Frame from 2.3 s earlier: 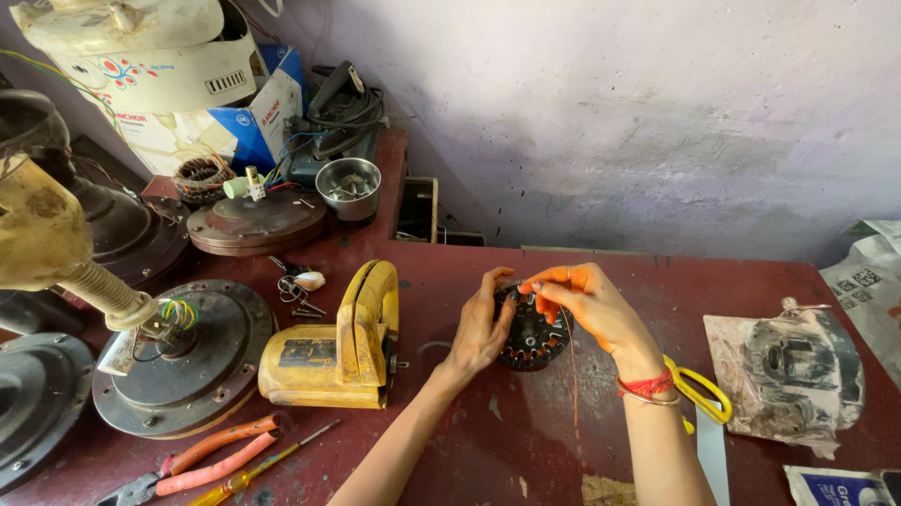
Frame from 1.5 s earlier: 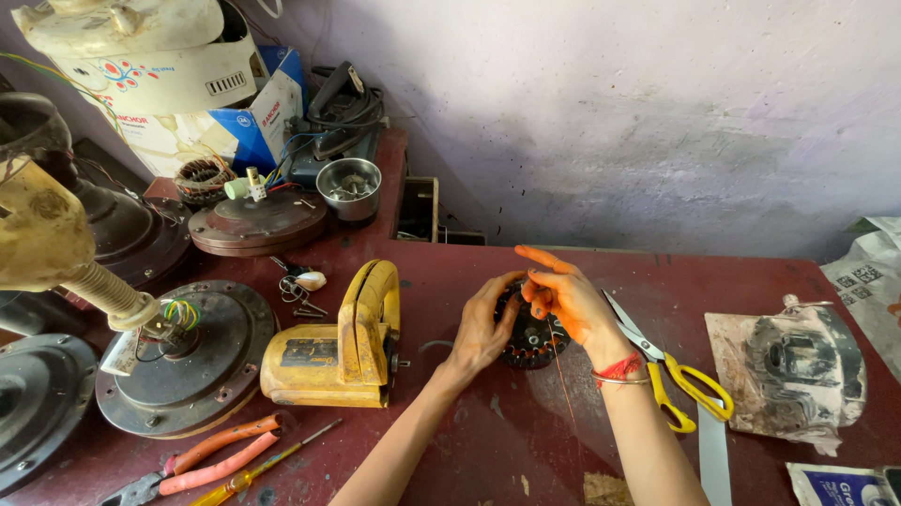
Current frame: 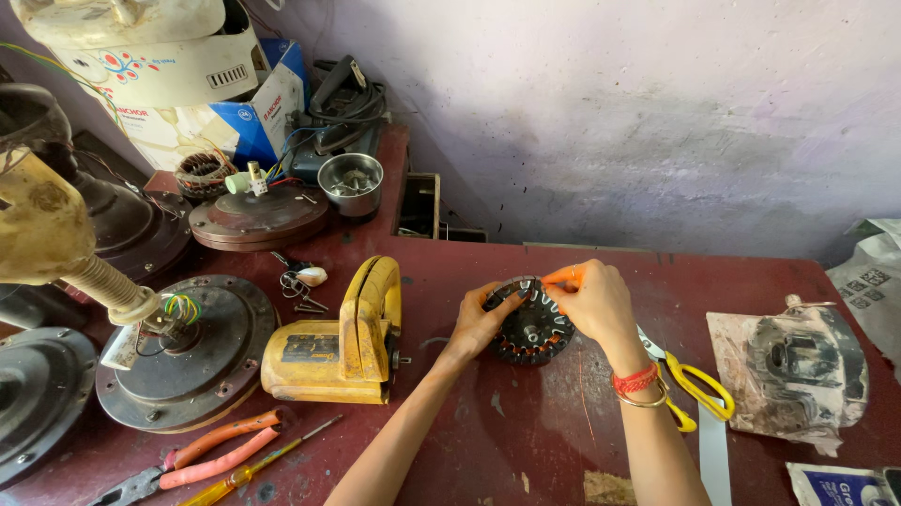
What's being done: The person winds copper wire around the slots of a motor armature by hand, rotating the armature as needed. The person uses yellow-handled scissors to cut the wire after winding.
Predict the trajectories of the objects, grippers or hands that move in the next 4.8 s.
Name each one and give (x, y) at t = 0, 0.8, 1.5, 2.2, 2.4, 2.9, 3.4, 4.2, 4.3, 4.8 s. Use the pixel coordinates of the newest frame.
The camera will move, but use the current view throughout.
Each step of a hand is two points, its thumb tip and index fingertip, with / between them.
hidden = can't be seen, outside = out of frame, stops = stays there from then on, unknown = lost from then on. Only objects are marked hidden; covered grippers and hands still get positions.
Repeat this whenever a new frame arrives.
thin copper wire: (581, 377) (576, 375) (574, 375) (570, 375) (569, 378) (565, 381) (584, 377) (581, 368) (580, 365) (564, 348)
left hand: (521, 293)/(521, 296) (522, 293)/(521, 293) (519, 295)/(519, 285) (516, 293)/(520, 292) (516, 294)/(519, 283) (514, 295)/(521, 299) (513, 290)/(520, 292) (534, 317)/(513, 277) (523, 298)/(513, 271) (514, 296)/(509, 262)
right hand: (550, 286)/(547, 278) (546, 284)/(545, 278) (545, 290)/(544, 285) (538, 305)/(537, 297) (539, 309)/(539, 303) (533, 313)/(534, 310) (529, 336)/(525, 335) (533, 327)/(524, 328) (535, 331)/(524, 328) (547, 284)/(533, 284)

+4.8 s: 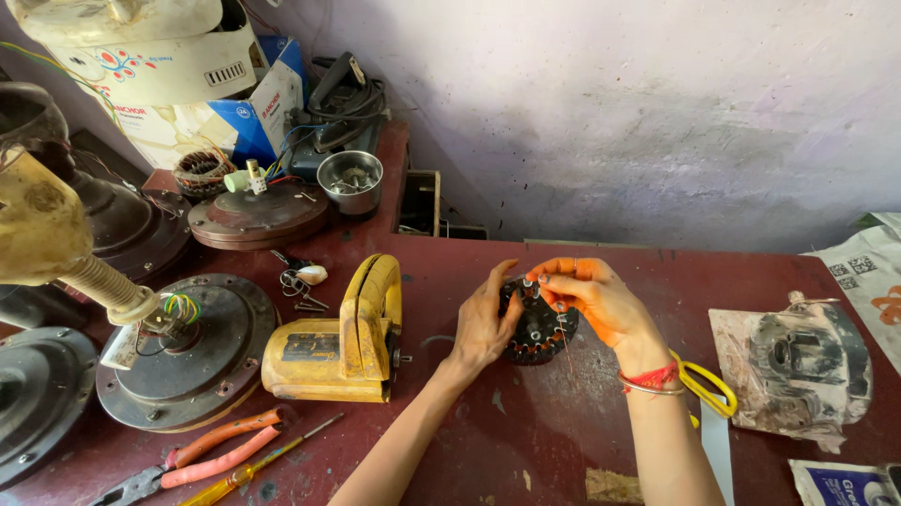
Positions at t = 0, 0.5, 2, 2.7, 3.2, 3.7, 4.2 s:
thin copper wire: (566, 346) (568, 338) (552, 365) (549, 389) (554, 392) (533, 386) (522, 391)
left hand: (515, 293)/(510, 259) (514, 292)/(515, 265) (515, 294)/(516, 264) (518, 294)/(520, 274) (522, 291)/(527, 270) stops
right hand: (549, 281)/(534, 281) (596, 263)/(545, 271) (535, 267)/(526, 241) (535, 279)/(532, 272) (540, 273)/(537, 264) (532, 259)/(534, 254) (533, 260)/(534, 253)

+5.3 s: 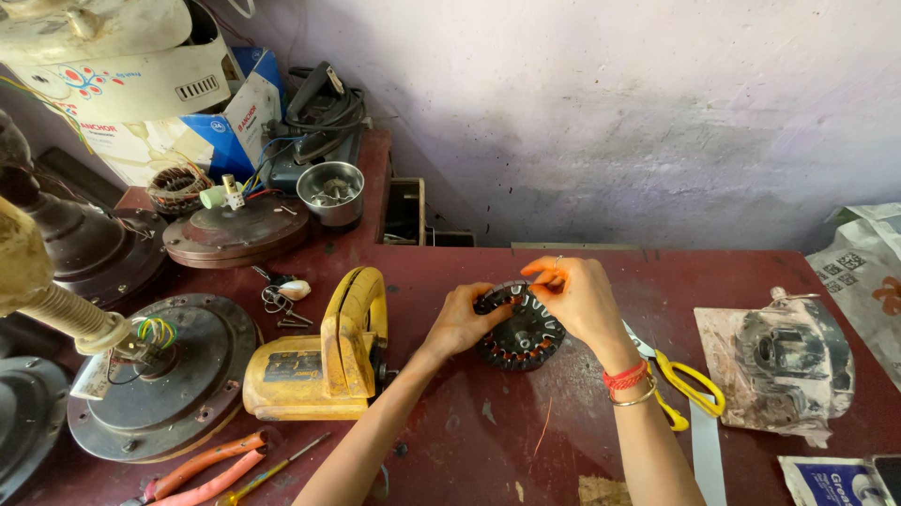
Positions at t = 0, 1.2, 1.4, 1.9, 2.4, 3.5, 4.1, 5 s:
thin copper wire: (549, 406) (529, 378) (523, 376) (548, 387) (567, 386) (568, 379) (558, 378) (522, 385)
left hand: (509, 308)/(504, 298) (515, 315)/(514, 279) (518, 308)/(511, 276) (502, 304)/(509, 279) (493, 304)/(502, 271) (499, 296)/(491, 269) (509, 300)/(509, 281) (508, 298)/(510, 299)
right hand: (535, 286)/(528, 270) (532, 314)/(521, 299) (527, 321)/(514, 304) (547, 319)/(526, 298) (530, 315)/(525, 306) (535, 260)/(525, 265) (531, 267)/(525, 268) (529, 295)/(532, 292)

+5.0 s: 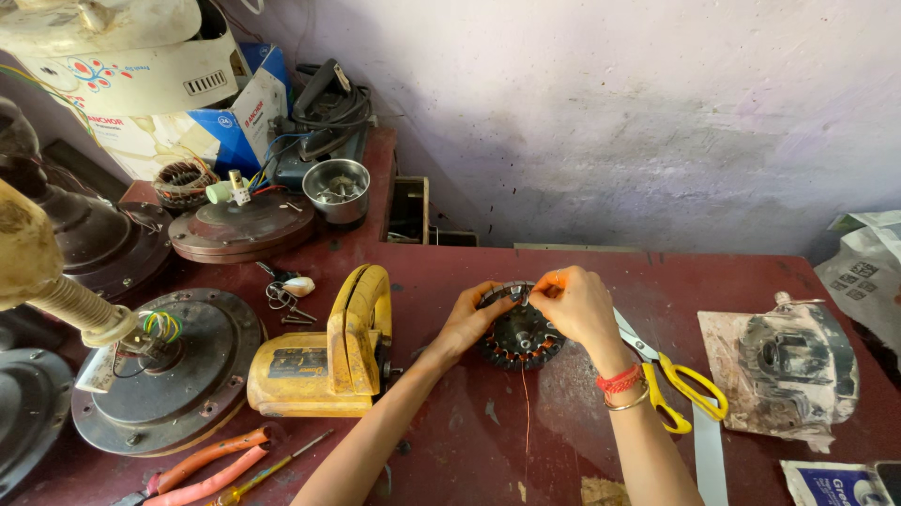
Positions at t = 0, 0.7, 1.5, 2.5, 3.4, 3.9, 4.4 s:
thin copper wire: (525, 385) (514, 394) (573, 377) (594, 377) (555, 366) (561, 369) (588, 379)
left hand: (513, 298)/(514, 298) (510, 299)/(514, 297) (519, 312)/(510, 278) (499, 305)/(509, 274) (500, 300)/(499, 262) (500, 299)/(506, 287) (502, 294)/(511, 296)
right hand: (534, 295)/(536, 292) (527, 315)/(532, 316) (530, 338)/(524, 329) (535, 299)/(529, 308) (528, 278)/(508, 253) (527, 287)/(510, 271) (536, 290)/(530, 286)

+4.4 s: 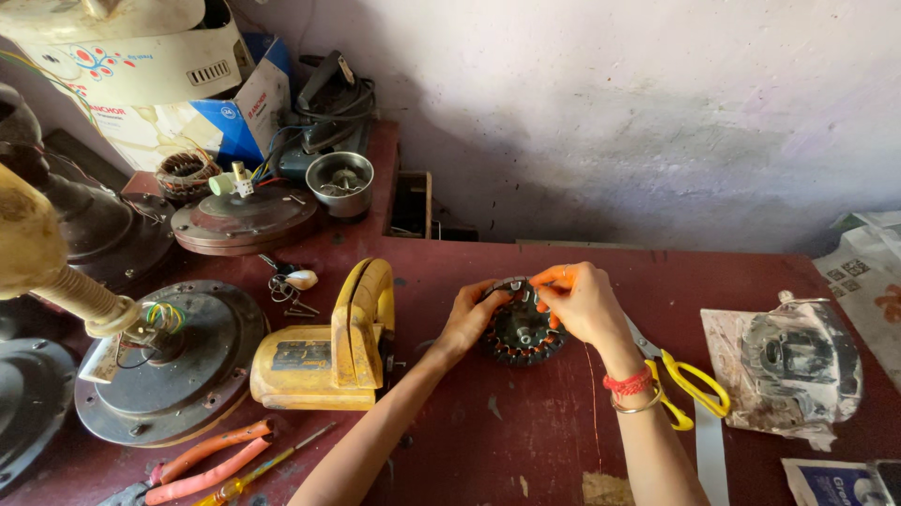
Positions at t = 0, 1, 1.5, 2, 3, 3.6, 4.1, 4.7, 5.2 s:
thin copper wire: (591, 377) (608, 406) (611, 416) (611, 414) (605, 394) (625, 405) (568, 251) (598, 333) (587, 348)
left hand: (505, 291)/(514, 293) (508, 300)/(511, 297) (510, 299)/(508, 299) (510, 300)/(509, 289) (520, 294)/(514, 274) (512, 293)/(515, 278) (510, 287)/(513, 277) (516, 291)/(515, 275) (509, 301)/(525, 268)
right hand: (540, 287)/(533, 283) (552, 319)/(539, 309) (550, 318)/(537, 307) (533, 330)/(526, 325) (537, 337)/(526, 326) (552, 330)/(530, 348) (633, 246)/(589, 237) (586, 244)/(573, 215) (555, 259)/(556, 212)

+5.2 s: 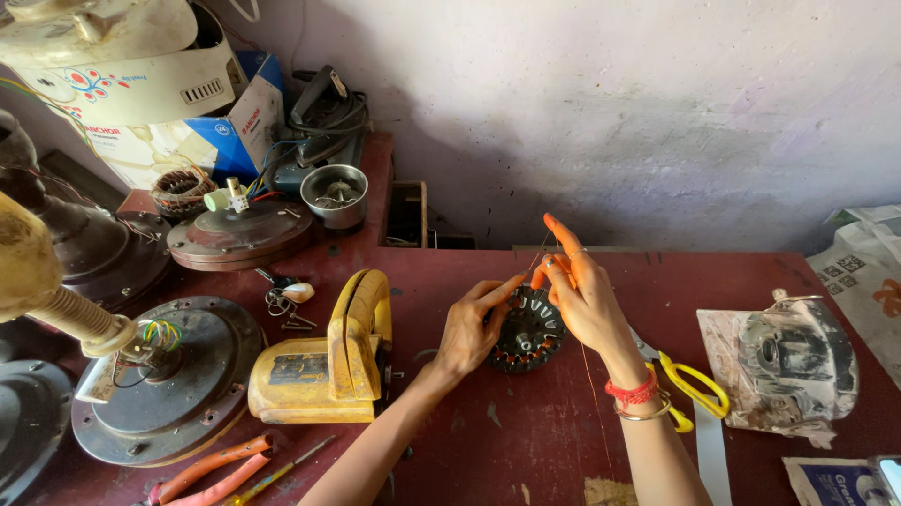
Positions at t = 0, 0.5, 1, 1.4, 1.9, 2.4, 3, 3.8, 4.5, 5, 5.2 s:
thin copper wire: (583, 351) (582, 358) (598, 363) hidden hidden hidden hidden hidden hidden hidden hidden
left hand: (505, 306)/(520, 273) (508, 305)/(507, 267) (510, 300)/(511, 290) (512, 299)/(517, 306) (512, 300)/(514, 312) (512, 305)/(513, 300) (509, 305)/(509, 306) (510, 305)/(509, 305) (515, 304)/(509, 294) (512, 305)/(489, 275) (504, 304)/(504, 293)
right hand: (548, 264)/(548, 216) (538, 269)/(539, 220) (545, 271)/(541, 245) (562, 279)/(546, 280) (568, 292)/(555, 305) (566, 299)/(550, 309) (563, 304)/(547, 310) (567, 310)/(543, 314) (562, 316)/(538, 319) stops

